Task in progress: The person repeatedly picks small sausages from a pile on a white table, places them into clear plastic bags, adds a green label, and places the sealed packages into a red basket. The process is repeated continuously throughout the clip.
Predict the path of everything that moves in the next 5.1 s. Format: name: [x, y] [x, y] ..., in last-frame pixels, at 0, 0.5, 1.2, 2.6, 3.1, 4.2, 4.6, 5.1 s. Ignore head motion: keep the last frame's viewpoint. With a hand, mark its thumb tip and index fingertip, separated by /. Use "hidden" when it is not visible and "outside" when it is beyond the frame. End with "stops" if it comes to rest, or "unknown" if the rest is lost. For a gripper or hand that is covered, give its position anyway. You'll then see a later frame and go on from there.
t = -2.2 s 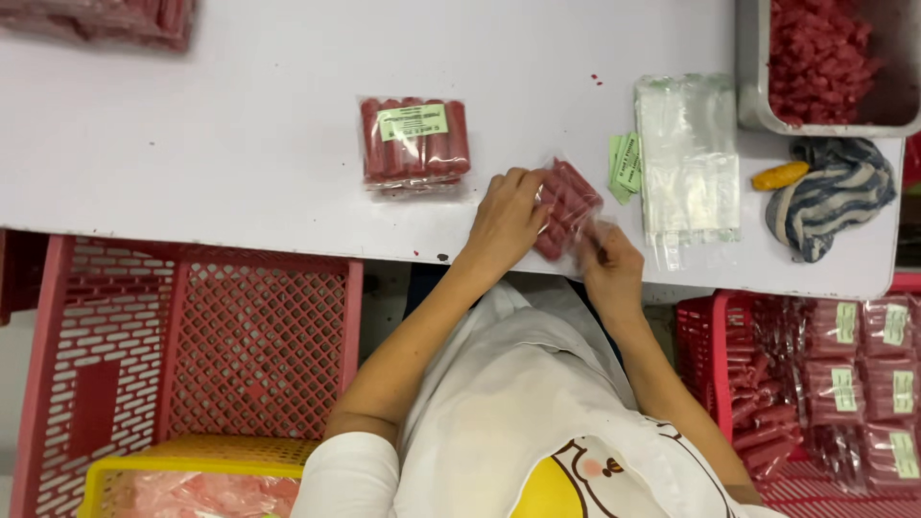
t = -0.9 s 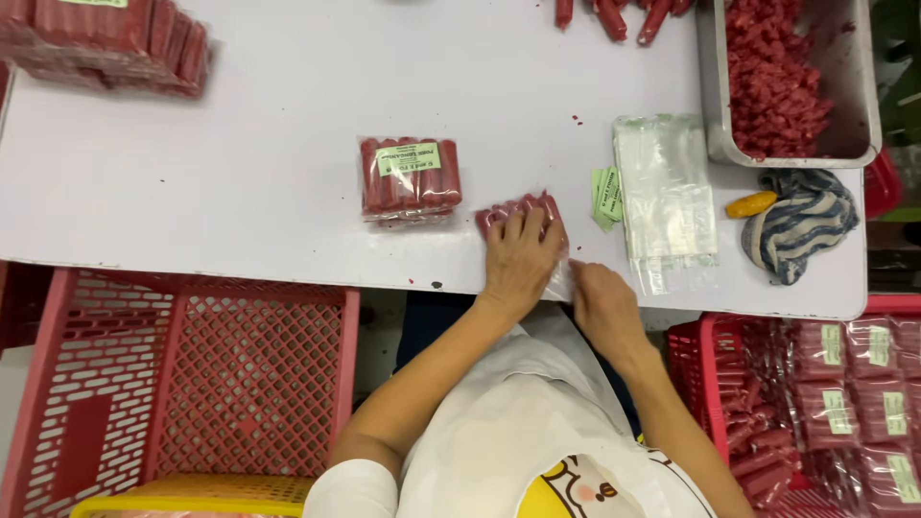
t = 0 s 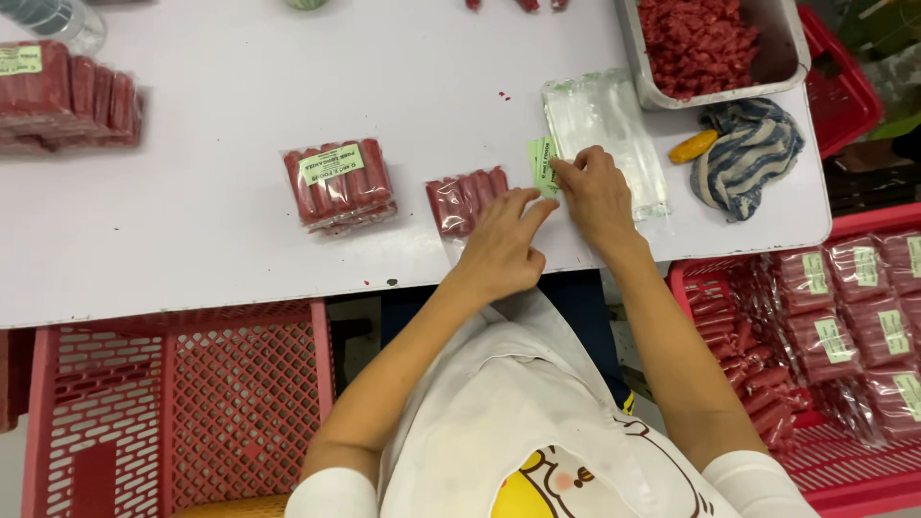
clear bag of sausages: [468, 203] [468, 203] [468, 203] [485, 221] [491, 220] [474, 260] [464, 251] [418, 232]
green paper label: [545, 164] [546, 165] [578, 198] [491, 228] [498, 215] hidden hidden [412, 233]
left hand: [532, 252]/[554, 202] [539, 245]/[541, 197] [551, 201]/[547, 175] [469, 250]/[473, 229] [493, 243]/[482, 236] [461, 267]/[456, 269] [454, 252]/[444, 230] [381, 248]/[347, 215]
right hand: [559, 179]/[556, 166] [556, 180]/[551, 171] [581, 201]/[582, 200] [503, 229]/[506, 243] [556, 236]/[546, 221] [503, 273]/[505, 246] [476, 258]/[468, 240] [448, 241]/[453, 176]

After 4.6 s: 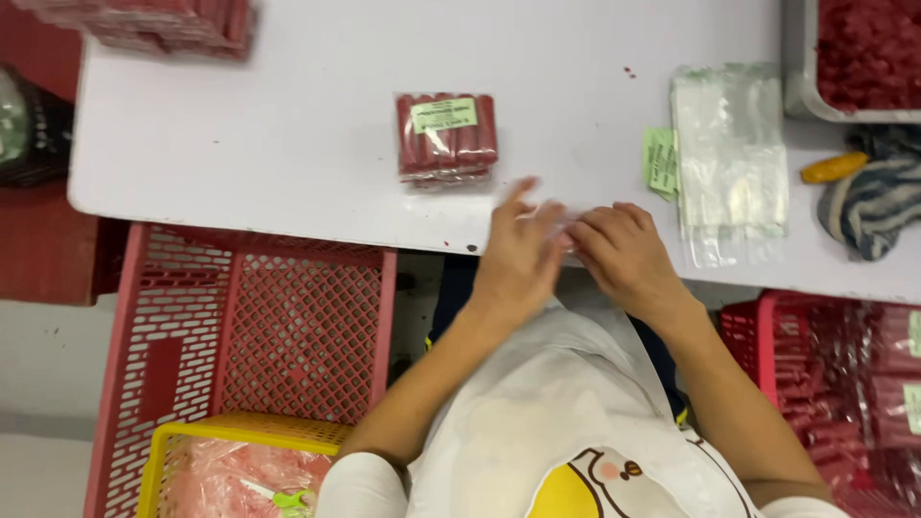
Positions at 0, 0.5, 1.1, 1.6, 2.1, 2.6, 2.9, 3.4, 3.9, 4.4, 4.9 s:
clear bag of sausages: [563, 236] [525, 208] [442, 129] [428, 135] [191, 113] [80, 67] [75, 53] [67, 39] [147, 87] stops
stack of labelled sausage packs: [446, 138] [446, 138] [446, 138] [446, 147] [217, 128] [114, 87] [108, 73] [106, 60] [157, 96] stops
green paper label: hidden [521, 208] [441, 115] [421, 123] [173, 101] [59, 55] [57, 40] [47, 28] hidden hidden hidden
left hand: [557, 236]/[553, 211] [490, 217]/[465, 177] [347, 120]/[370, 117] [355, 131]/[376, 129] [144, 103]/[157, 108] [36, 76]/[61, 130] [43, 48]/[65, 96] [45, 43]/[70, 83] [164, 112]/[172, 99] [732, 287]/[751, 274] [722, 293]/[728, 289]
right hand: [574, 245]/[570, 225] [552, 223]/[578, 156] [497, 90]/[501, 92] [430, 111]/[443, 115] [182, 92]/[210, 96] [134, 62]/[192, 73] [311, 168]/[300, 170] [580, 259]/[566, 242] [767, 287]/[754, 273] [810, 342]/[791, 338] [744, 249]/[740, 226]

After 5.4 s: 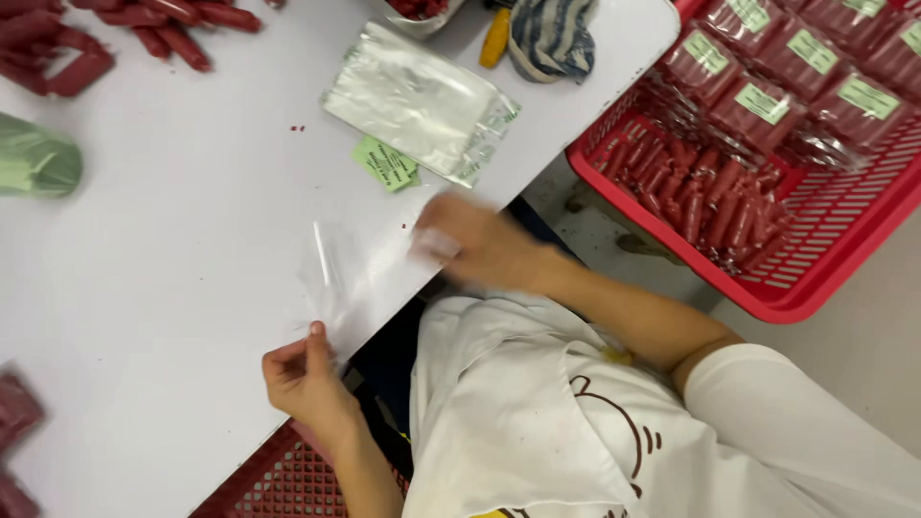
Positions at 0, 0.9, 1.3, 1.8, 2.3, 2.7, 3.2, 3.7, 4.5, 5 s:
clear plastic bag: [340, 281] [360, 212] [325, 228] [269, 229] [308, 252] [325, 238] [320, 268] [365, 260] [359, 260] [365, 269]
bunch of red sausages: hidden [770, 197] [781, 196] [402, 240] [424, 246] [419, 230] [360, 249] [361, 273] [355, 261] [359, 272]
left hand: [319, 323]/[314, 344] [375, 225]/[379, 219] [366, 229]/[366, 227] [304, 253]/[304, 250] [374, 243]/[369, 234] [378, 223]/[386, 217] [390, 254]/[388, 247] [419, 244]/[421, 226] [342, 286]/[311, 269] [336, 277]/[314, 261]
right hand: [428, 248]/[420, 228] [697, 231]/[766, 188] [742, 214]/[787, 180] [425, 266]/[396, 213] [441, 244]/[424, 220] [435, 239]/[422, 214] [396, 260]/[392, 238] [402, 271]/[383, 266] [393, 251]/[377, 217] [386, 285]/[380, 271]

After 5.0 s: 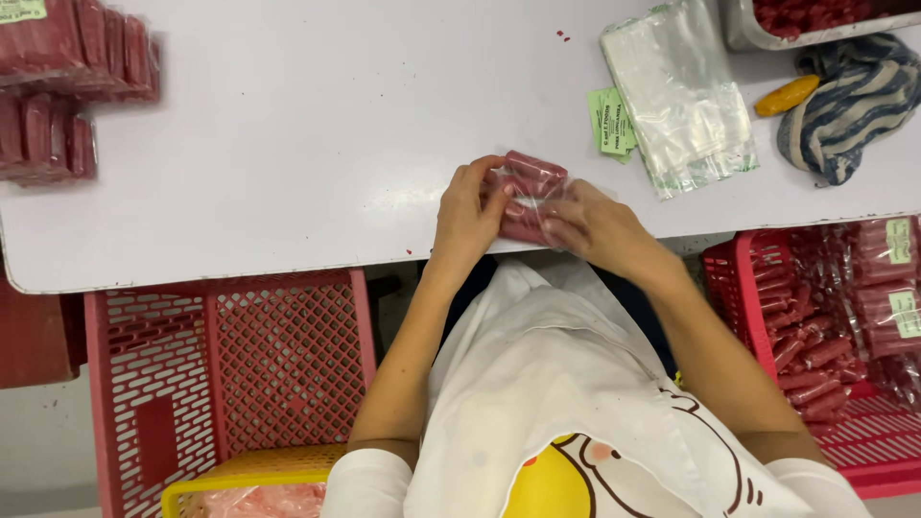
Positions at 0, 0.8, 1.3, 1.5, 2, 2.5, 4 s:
clear plastic bag: [538, 200] [531, 195] [538, 197] [549, 196] [522, 187] [494, 174] [504, 182]
bunch of red sausages: [531, 199] [515, 186] [520, 187] [532, 189] [519, 188] [492, 172] [501, 176]
single red sausage: hidden hidden [852, 342] [731, 256] [522, 182] hidden hidden
green paper label: hidden hidden hidden hidden [603, 123] [603, 123] [644, 187]
left hand: [513, 189]/[502, 161] [492, 182]/[481, 174] [490, 180]/[479, 171] [494, 177]/[488, 168] [500, 192]/[490, 164] [544, 212]/[547, 188] [631, 208]/[632, 168]
right hand: [544, 226]/[543, 211] [805, 289]/[813, 277] [850, 343]/[859, 336] [754, 272]/[762, 254] [551, 200]/[564, 173] [538, 188]/[530, 157] [635, 196]/[636, 190]

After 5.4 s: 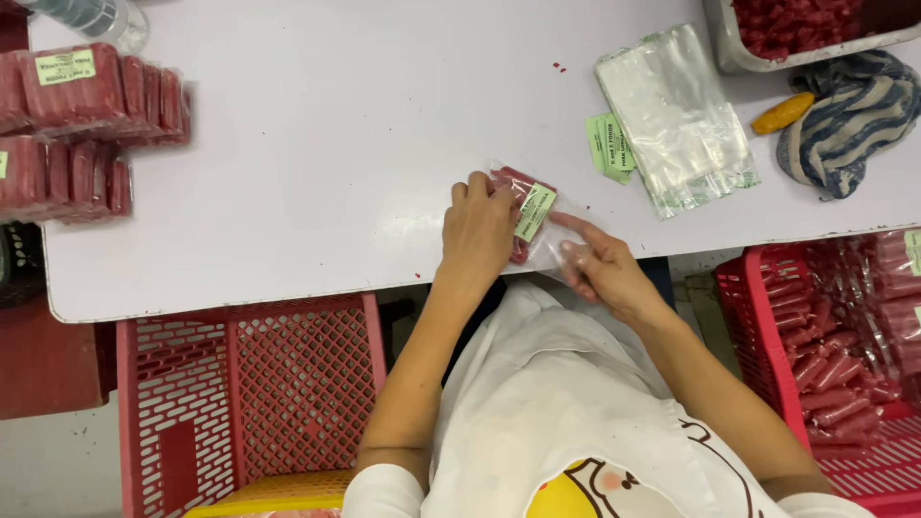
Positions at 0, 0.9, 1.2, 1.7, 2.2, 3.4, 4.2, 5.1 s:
clear plastic bag: [528, 216] [521, 218] [502, 221] [516, 238] [483, 244] [407, 189] stops
bunch of red sausages: [522, 211] [519, 214] [498, 218] [516, 242] [480, 241] [407, 189] stops
green paper label: [534, 211] [522, 209] [513, 214] [512, 240] hidden [396, 183] stops
clear plastic bag: hidden hidden hidden hidden hidden [694, 112] [696, 119] [729, 239]
left hand: [512, 217]/[505, 211] [507, 231]/[511, 206] [582, 221]/[587, 203] [515, 192]/[495, 171] [477, 261]/[472, 263] [702, 183]/[692, 159] [712, 160]/[703, 162] [740, 276]/[726, 270]
right hand: [560, 242]/[552, 217] [546, 262]/[530, 234] [557, 310]/[544, 272] [540, 194]/[547, 142] [515, 259]/[511, 236] [755, 221]/[750, 207] [740, 196]/[730, 188] [736, 287]/[751, 273]

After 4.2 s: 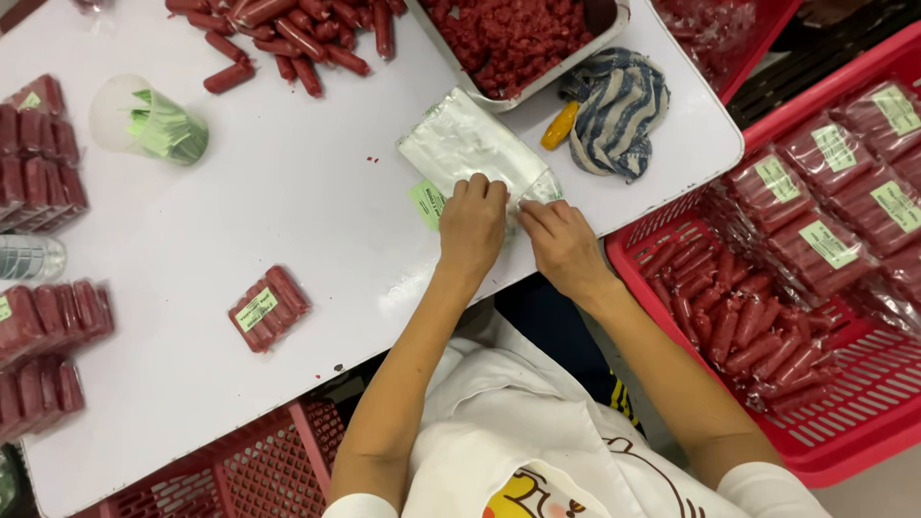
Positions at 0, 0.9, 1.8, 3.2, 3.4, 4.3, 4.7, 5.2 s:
clear plastic bag: [475, 165] [540, 255] [346, 256] [357, 255] [352, 253] [347, 253] [348, 257] [351, 267]
bunch of red sausages: hidden hidden hidden hidden hidden [804, 364] [808, 358] [407, 253]
left hand: [501, 194]/[495, 198] [555, 287]/[543, 285] [371, 284]/[381, 274] [375, 283]/[386, 271] [372, 286]/[383, 272] [369, 287]/[383, 273] [371, 275]/[374, 270] [405, 265]/[407, 262]
right hand: [530, 217]/[519, 214] [559, 296]/[568, 279] [749, 305]/[770, 300] [792, 343]/[762, 315] [762, 331]/[759, 308] [809, 386]/[803, 363] [804, 360]/[817, 358] [430, 242]/[425, 230]

